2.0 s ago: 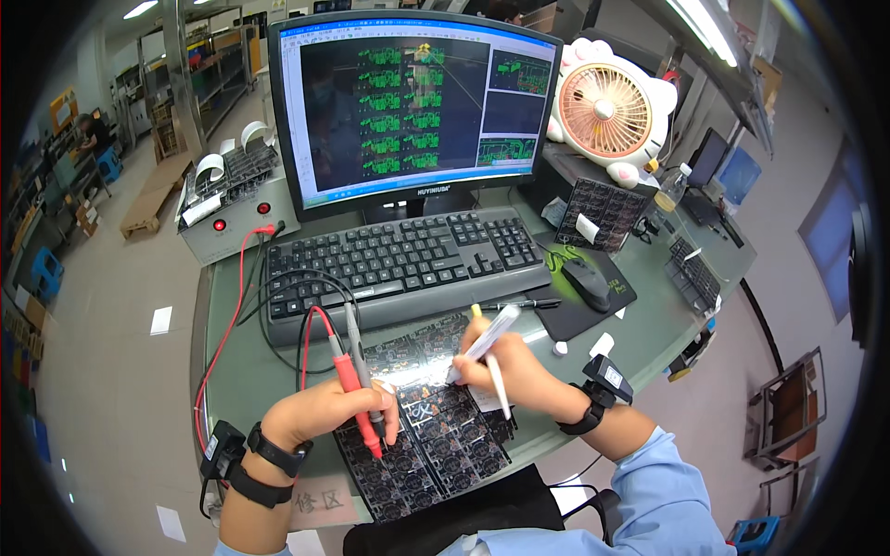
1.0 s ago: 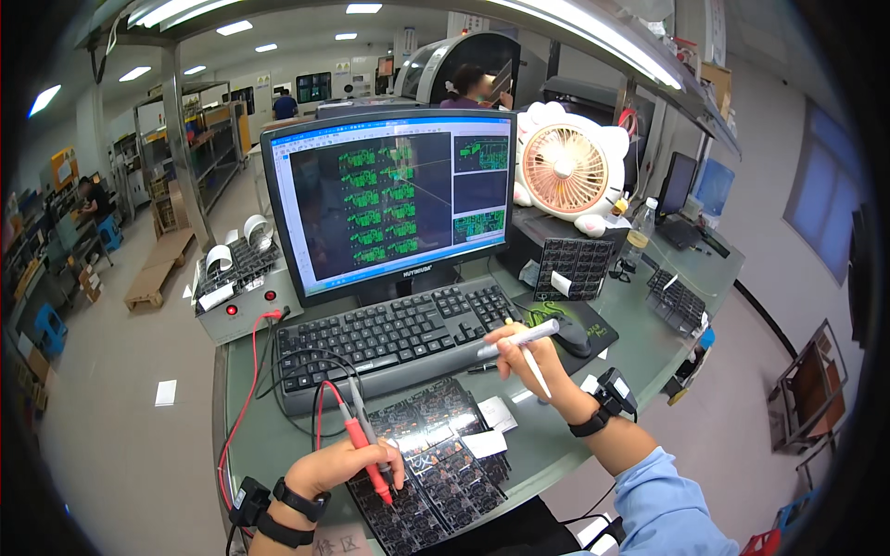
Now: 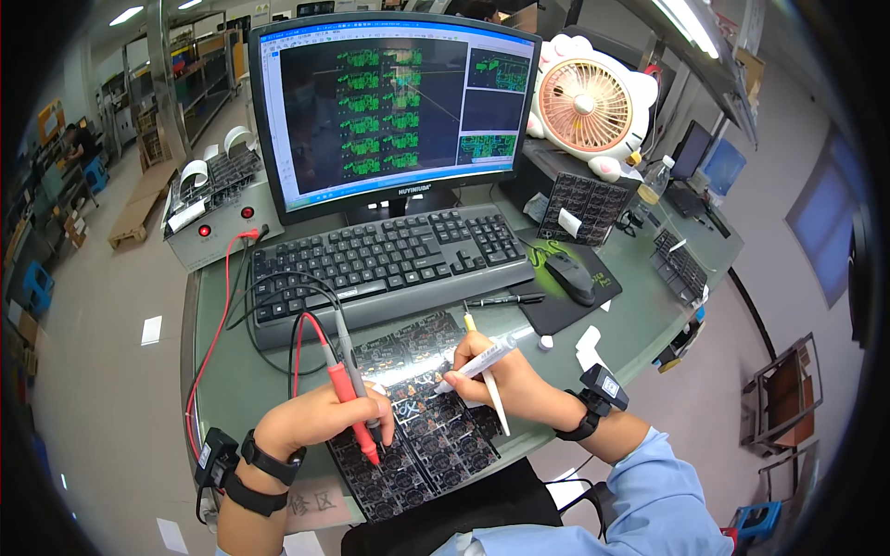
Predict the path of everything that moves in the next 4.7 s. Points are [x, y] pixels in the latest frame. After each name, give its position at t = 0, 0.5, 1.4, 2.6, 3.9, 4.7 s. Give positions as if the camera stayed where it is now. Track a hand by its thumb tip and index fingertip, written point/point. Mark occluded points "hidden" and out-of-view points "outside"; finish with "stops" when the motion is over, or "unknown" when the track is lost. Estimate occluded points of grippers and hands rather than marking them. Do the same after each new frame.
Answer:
red and grey test probes: [349, 393] [317, 351] [333, 368] [374, 386] [365, 384] [387, 418]
white paint marker: [477, 364] [461, 456] [522, 350] [450, 310] [487, 303] [488, 342]
white and yellow craft knife: [488, 375] [480, 465] [546, 385] [466, 328] [502, 323] [522, 355]
black circuit board with white marks and paper slip: [412, 445] [400, 451] [422, 291] [447, 404] [463, 399] [465, 407]
left hand: [384, 408]/[387, 439] [343, 345]/[366, 363] [385, 361]/[397, 379] [415, 386]/[410, 409] [400, 380]/[407, 407] [429, 427]/[440, 452]
right hand: [446, 379]/[462, 368] [455, 477]/[446, 460] [494, 327]/[498, 323] [422, 323]/[439, 316] [478, 313]/[467, 288] [480, 330]/[477, 342]

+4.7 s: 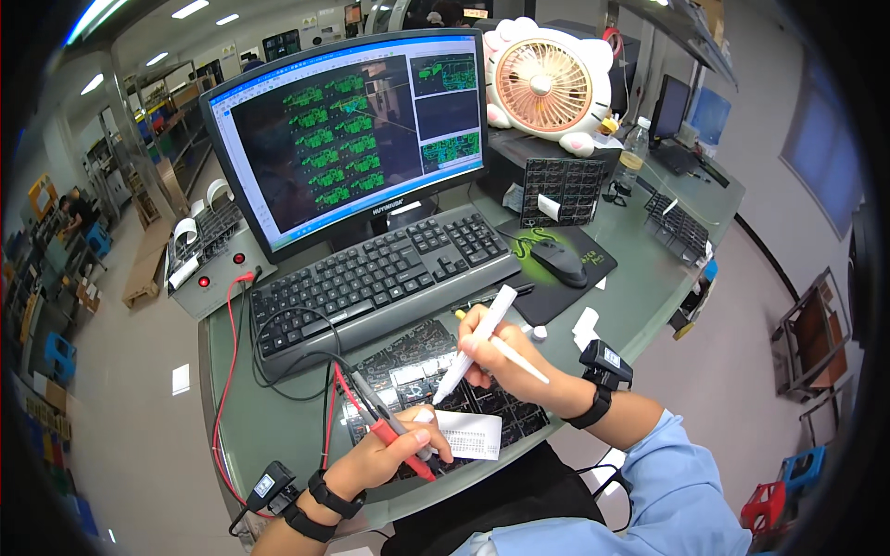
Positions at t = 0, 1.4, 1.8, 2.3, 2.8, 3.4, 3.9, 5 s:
red and grey test probes: [388, 428] [391, 435] [391, 440] [390, 438] [388, 442] [390, 442] [392, 443] [335, 444]
white paint marker: [474, 343] [463, 309] stops
white and yellow craft knife: [508, 352] [495, 374] [481, 406] [484, 420] [487, 415] [470, 408] [471, 397] [589, 175]
black circuit board with white marks and paper slip: [452, 410] [451, 396] [443, 391] [438, 388] [439, 391] [440, 392] [439, 395] [537, 186]
left hand: [426, 433]/[445, 455] [433, 441]/[450, 467] [433, 443]/[448, 469] [442, 439]/[446, 468] [438, 445]/[449, 473] [433, 444]/[448, 470] [431, 446]/[446, 472] [368, 436]/[402, 449]
right hand: [460, 334]/[463, 345] [458, 377]/[438, 376] [452, 414]/[451, 399] [457, 423]/[458, 412] [457, 420]/[460, 407] [447, 409]/[446, 397] [446, 399]/[453, 389] [562, 160]/[571, 150]

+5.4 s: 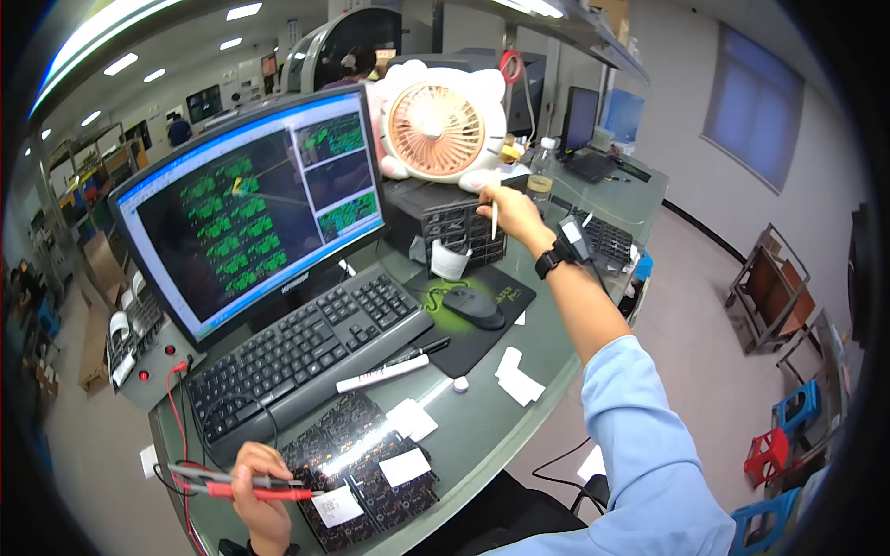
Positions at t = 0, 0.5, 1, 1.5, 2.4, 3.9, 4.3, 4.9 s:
red and grey test probes: [246, 486] [210, 449] [243, 446] [226, 444] [246, 447] [256, 448] [232, 444] [256, 465]
white and yellow craft knife: [494, 215] [433, 400] [423, 452] [424, 445] [443, 430] [443, 433] [412, 356] [417, 349]
left hand: [239, 465]/[279, 481] [200, 427]/[236, 434] [244, 425]/[276, 433] [218, 415]/[236, 438] [248, 429]/[279, 440] [260, 432]/[291, 446] [237, 423]/[267, 444] [298, 476]/[295, 467]
right hand: [480, 210]/[485, 197] [412, 418]/[400, 403] [422, 481]/[397, 458] [426, 479]/[400, 455] [434, 467]/[438, 435] [440, 472]/[433, 442] [409, 382]/[404, 361] [391, 355]/[386, 337]

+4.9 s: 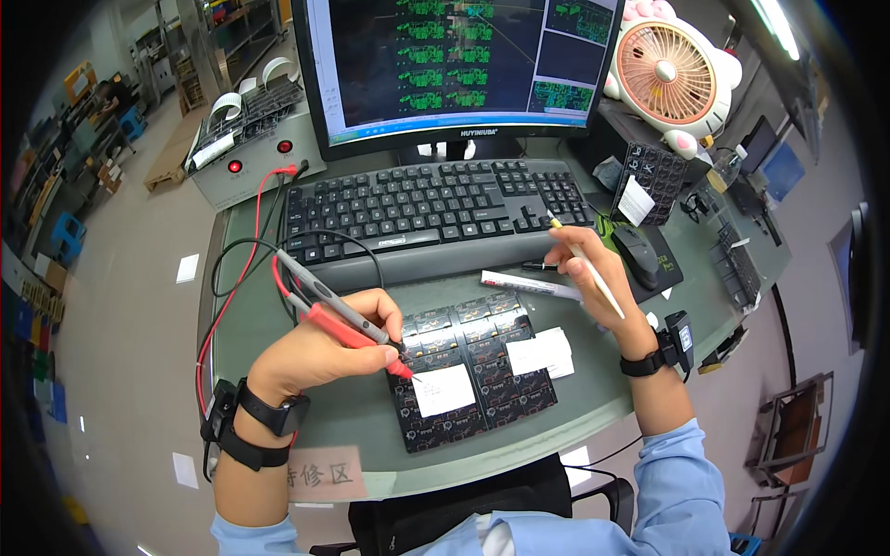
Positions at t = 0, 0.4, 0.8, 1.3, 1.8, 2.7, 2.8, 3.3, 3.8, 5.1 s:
white and yellow craft knife: [587, 267] [589, 274] [603, 211] [577, 209] [571, 204] [591, 201] [601, 211] [607, 216] [608, 217] [589, 215]
right hand: [563, 260]/[554, 239] [555, 262]/[562, 238] [574, 190]/[570, 184] [554, 193]/[558, 193] [551, 185]/[554, 185] [574, 182]/[576, 174] [583, 190]/[583, 181] [590, 195]/[590, 184] [591, 193]/[592, 184] [570, 198]/[571, 195]

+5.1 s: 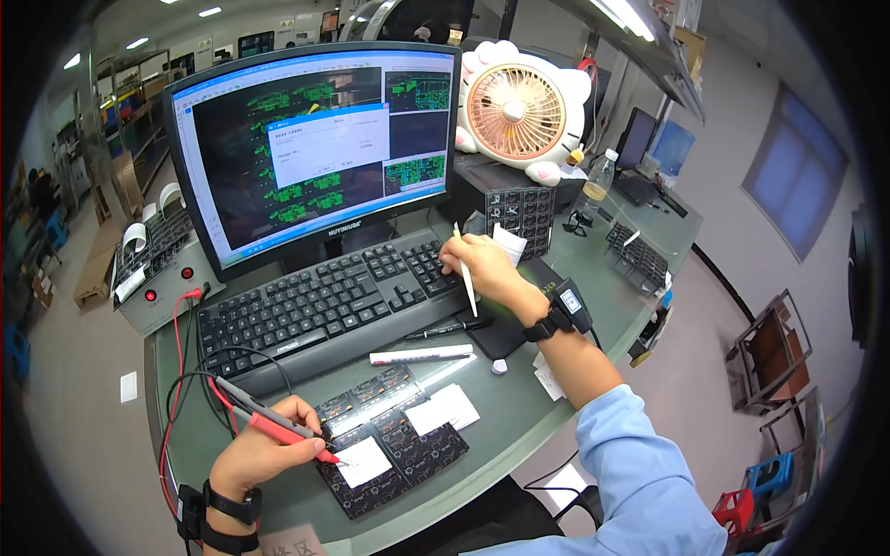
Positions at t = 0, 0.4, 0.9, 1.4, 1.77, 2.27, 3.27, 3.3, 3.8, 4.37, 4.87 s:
red and grey test probes: [278, 427] [278, 424] [279, 423] [277, 421] [278, 424] [271, 421] [243, 399] [239, 401] [231, 389] [234, 393] [253, 400]
white and yellow craft knife: [464, 272] [454, 251] [450, 259] [483, 289] [488, 289] [486, 278] [479, 290] [475, 291] [492, 282] [485, 286] [482, 287]
left hand: [324, 443]/[313, 432] [323, 441]/[313, 431] [330, 442]/[321, 433] [327, 445]/[319, 433] [330, 446]/[321, 435] [322, 443]/[313, 431] [257, 383]/[277, 381] [253, 383]/[274, 382] [217, 359]/[259, 359] [236, 368]/[271, 375] [261, 382]/[286, 381]
right hand: [443, 262]/[444, 260] [439, 237]/[443, 237] [430, 246]/[430, 245] [468, 269]/[466, 265] [470, 268]/[470, 264] [474, 263]/[473, 252] [464, 280]/[461, 267] [462, 280]/[458, 268] [472, 266]/[467, 256] [469, 275]/[465, 261] unknown

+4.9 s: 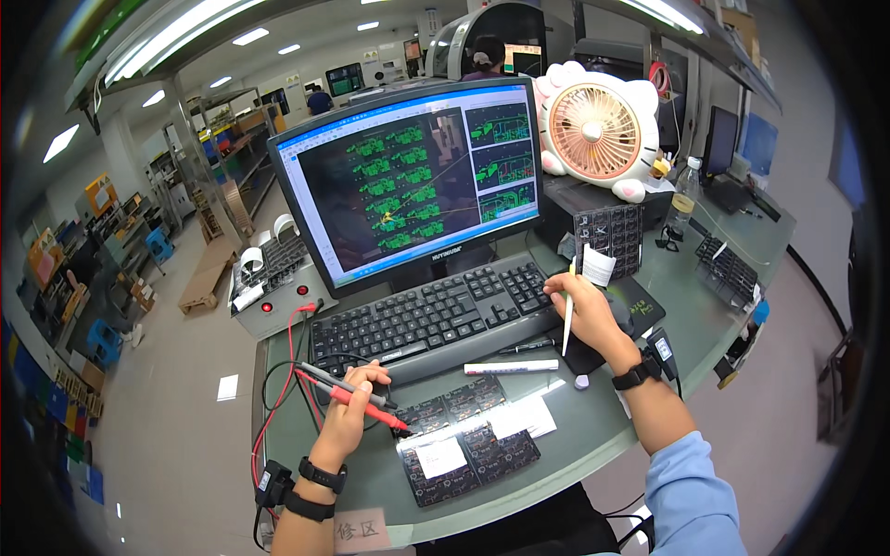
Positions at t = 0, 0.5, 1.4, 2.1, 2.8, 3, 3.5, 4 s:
red and grey test probes: [353, 398] [347, 399] [414, 441] [377, 438] [384, 448] [381, 446] [372, 442] [352, 406]
white and yellow craft knife: [571, 306] [568, 307] [505, 406] [514, 402] [516, 400] [520, 395] [513, 406] [510, 404]
left hand: [363, 382]/[386, 384] [357, 381]/[381, 383] [439, 437]/[456, 450] [384, 418]/[418, 447] [419, 452]/[424, 443] [423, 454]/[427, 446] [407, 438]/[414, 440] [364, 389]/[383, 391]

